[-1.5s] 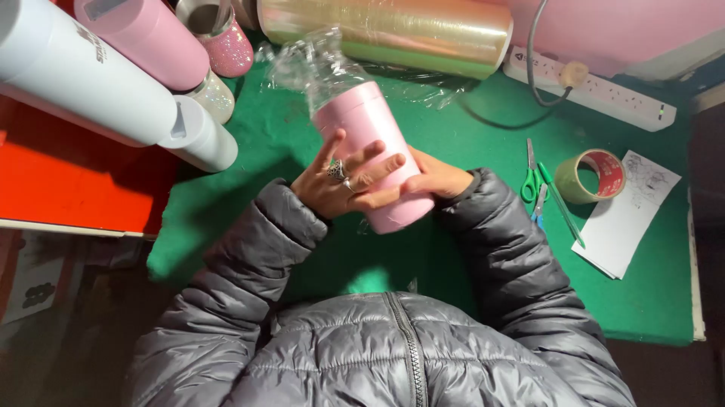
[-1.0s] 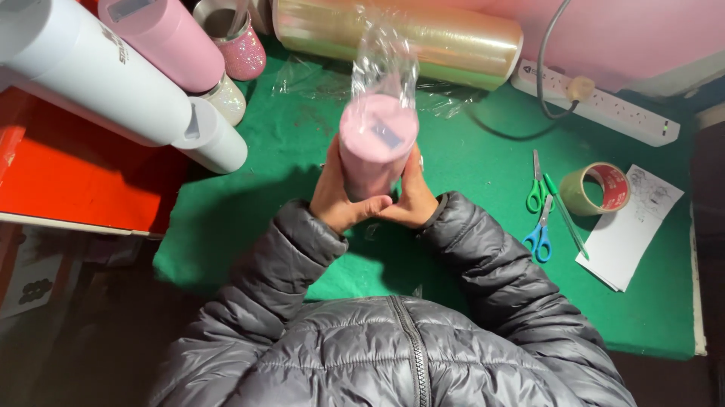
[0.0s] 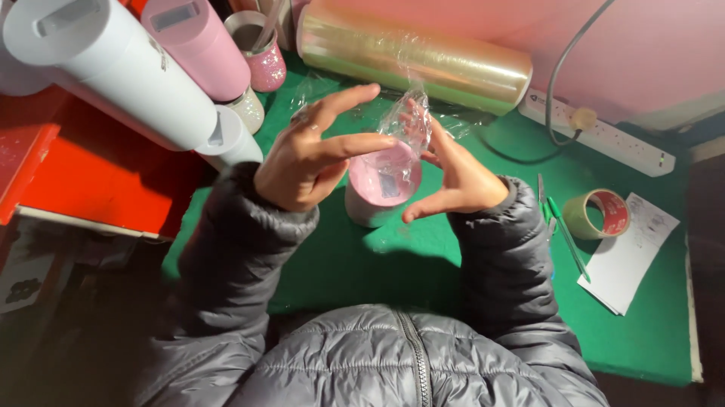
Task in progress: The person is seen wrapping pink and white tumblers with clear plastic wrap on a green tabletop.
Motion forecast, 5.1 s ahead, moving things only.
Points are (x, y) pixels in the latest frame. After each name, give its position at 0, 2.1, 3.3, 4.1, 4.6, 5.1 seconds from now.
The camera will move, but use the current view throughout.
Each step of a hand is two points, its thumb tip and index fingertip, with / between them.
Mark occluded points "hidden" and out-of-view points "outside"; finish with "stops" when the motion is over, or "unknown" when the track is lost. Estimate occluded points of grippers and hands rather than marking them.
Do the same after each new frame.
pink tumbler in clear plastic wrap: (381, 183) (381, 165) (389, 194) stops
left hand: (349, 159)/(386, 140) (335, 96)/outside (372, 145)/(364, 142) (378, 149)/(364, 149) (368, 146)/(354, 143) (363, 151)/(356, 137)
right hand: (413, 221)/(413, 106) (386, 209)/(400, 93) (421, 136)/(416, 133) (420, 136)/(417, 129) (419, 135)/(416, 133) (407, 142)/(408, 143)

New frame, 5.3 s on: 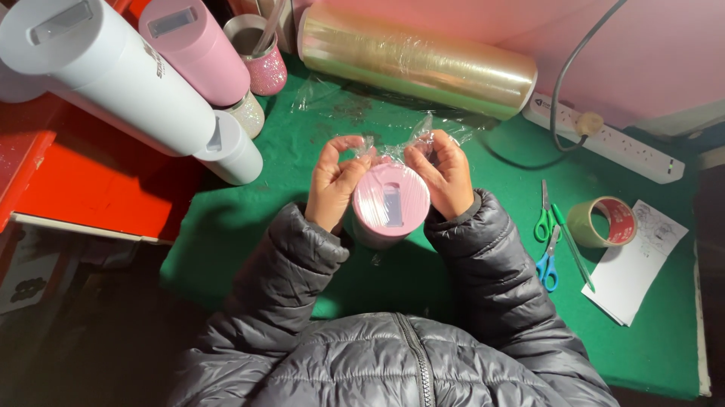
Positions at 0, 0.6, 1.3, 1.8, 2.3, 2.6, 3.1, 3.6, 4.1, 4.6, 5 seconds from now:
pink tumbler in clear plastic wrap: (390, 206) (394, 206) (395, 204) (397, 209) (393, 211) (395, 211) (397, 217) (403, 212) (399, 208) (403, 205) (410, 204)
left hand: (365, 161)/(360, 144) (366, 165)/(365, 129) (365, 165)/(380, 152) (369, 169)/(382, 158) (362, 175)/(381, 163) (358, 182)/(360, 152) (415, 250)/(431, 196) (414, 251)/(397, 147) (404, 249)/(394, 171) (404, 251)/(398, 174) (407, 251)/(404, 168)
right hand: (410, 152)/(412, 149) (409, 160)/(403, 164) (409, 165)/(406, 166) (420, 182)/(432, 162) (387, 254)/(398, 183) (390, 250)/(399, 184) (396, 252)/(391, 197) (401, 260)/(399, 181) (393, 248)/(396, 195) (472, 259)/(449, 140) (358, 289)/(326, 219)

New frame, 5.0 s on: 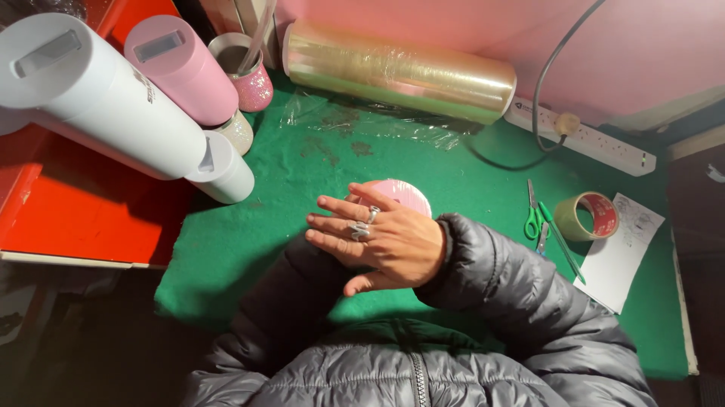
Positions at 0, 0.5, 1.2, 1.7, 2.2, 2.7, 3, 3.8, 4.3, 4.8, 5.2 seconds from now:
pink tumbler in clear plastic wrap: (393, 213) (391, 217) (392, 214) (393, 208) (392, 222) (386, 215) (369, 208) (339, 235) (350, 205) (337, 203) (332, 198)
left hand: (395, 257)/(387, 176) (395, 262)/(384, 180) (394, 260)/(375, 182) (362, 265)/(345, 142) (355, 228)/(382, 176) (391, 269)/(365, 163) (380, 232)/(375, 159) (360, 266)/(332, 188) (353, 223)/(337, 155) (325, 228)/(305, 151) (301, 202)/(280, 168)
right hand: (348, 300)/(312, 231) (366, 200)/(350, 135) (412, 202)/(389, 176) (396, 252)/(388, 183) (402, 264)/(374, 200) (386, 259)/(373, 189) (388, 257)/(379, 179) (358, 248)/(340, 181) (375, 219)/(367, 179) (371, 251)/(373, 192) (434, 176)/(426, 175)

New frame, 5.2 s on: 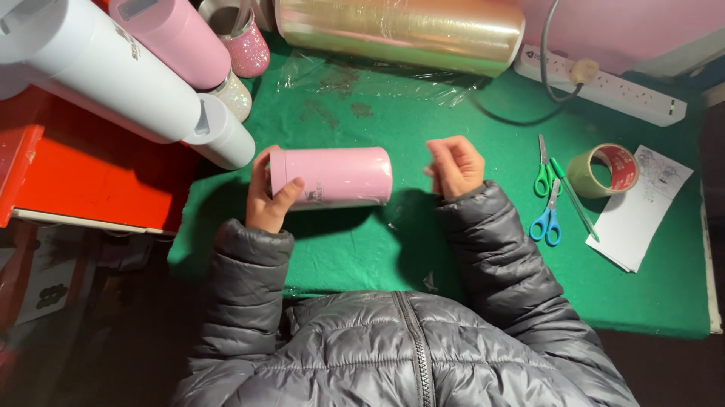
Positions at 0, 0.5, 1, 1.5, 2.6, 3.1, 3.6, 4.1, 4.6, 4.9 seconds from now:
pink tumbler in clear plastic wrap: (331, 177) (339, 188) (338, 200) (307, 162) (365, 177) (359, 180) (355, 191) (391, 198) (367, 211) (373, 212)
left hand: (298, 182)/(276, 149) (277, 176)/(323, 162) (288, 177)/(327, 167) (307, 161)/(258, 107) (390, 213)/(358, 137) (387, 206)/(351, 139) (389, 199)/(388, 155) (368, 194)/(378, 153) (394, 226)/(397, 181) (401, 228)/(378, 162)
right hand: (437, 150)/(429, 149) (424, 234)/(433, 147) (365, 263)/(351, 154) (362, 208)/(365, 127) (383, 215)/(374, 160) (353, 218)/(355, 143) (339, 247)/(341, 156) (335, 281)/(300, 224) (338, 268)/(324, 174) (354, 230)/(363, 132)

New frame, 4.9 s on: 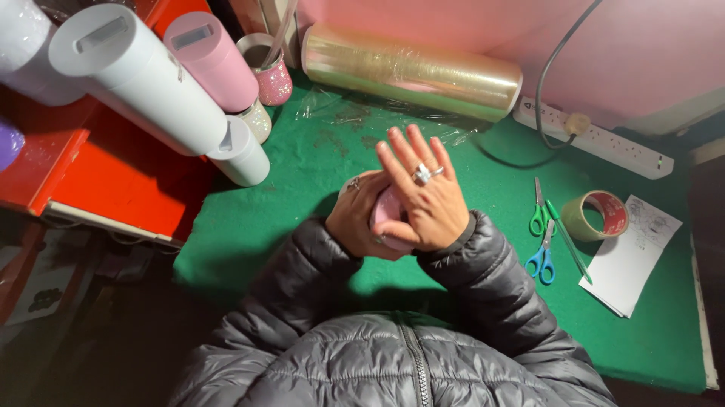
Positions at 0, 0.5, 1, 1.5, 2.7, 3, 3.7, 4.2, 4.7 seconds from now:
pink tumbler in clear plastic wrap: (392, 215) (383, 200) (384, 204) (382, 204) (374, 178) (374, 178) (375, 181) (369, 178) (381, 171)
left hand: (411, 238)/(396, 173) (394, 248)/(358, 156) (394, 245)/(371, 167) (392, 245)/(366, 168) (327, 209)/(321, 113) (343, 165)/(344, 93) (343, 196)/(348, 138) (332, 199)/(343, 151) (400, 215)/(352, 158)
right hand: (370, 234)/(384, 144) (377, 240)/(395, 151) (376, 245)/(390, 157) (373, 246)/(392, 158) (407, 195)/(409, 116) (438, 137)/(394, 82) (434, 164)/(372, 151) (410, 159)/(375, 153) (434, 145)/(394, 135)

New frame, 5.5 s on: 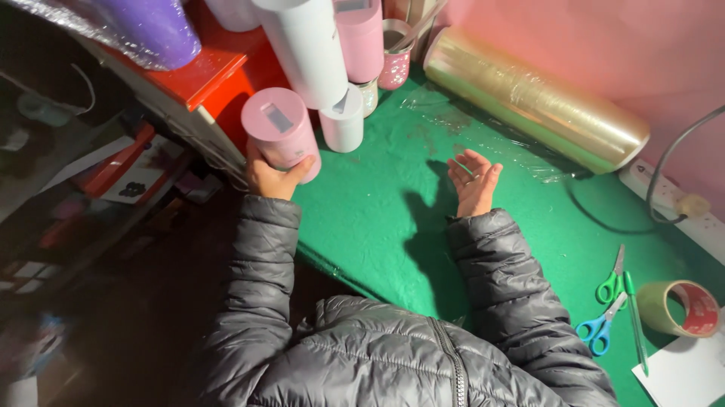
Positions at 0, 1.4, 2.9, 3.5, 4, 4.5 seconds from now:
pink tumbler in clear plastic wrap: (282, 135) (290, 116) stops
clear plastic wrap sheet: (485, 136) (485, 136) (482, 121) (481, 117) (485, 119) (497, 118)
left hand: (313, 160)/(265, 126) (425, 157)/(424, 124) (407, 98)/(410, 92) (412, 93)/(411, 91) stops
right hand: (501, 167)/(468, 152) (543, 275)/(555, 269) (543, 175)/(546, 167) (541, 167)/(542, 163) (550, 172)/(552, 168) (567, 172)/(570, 168)

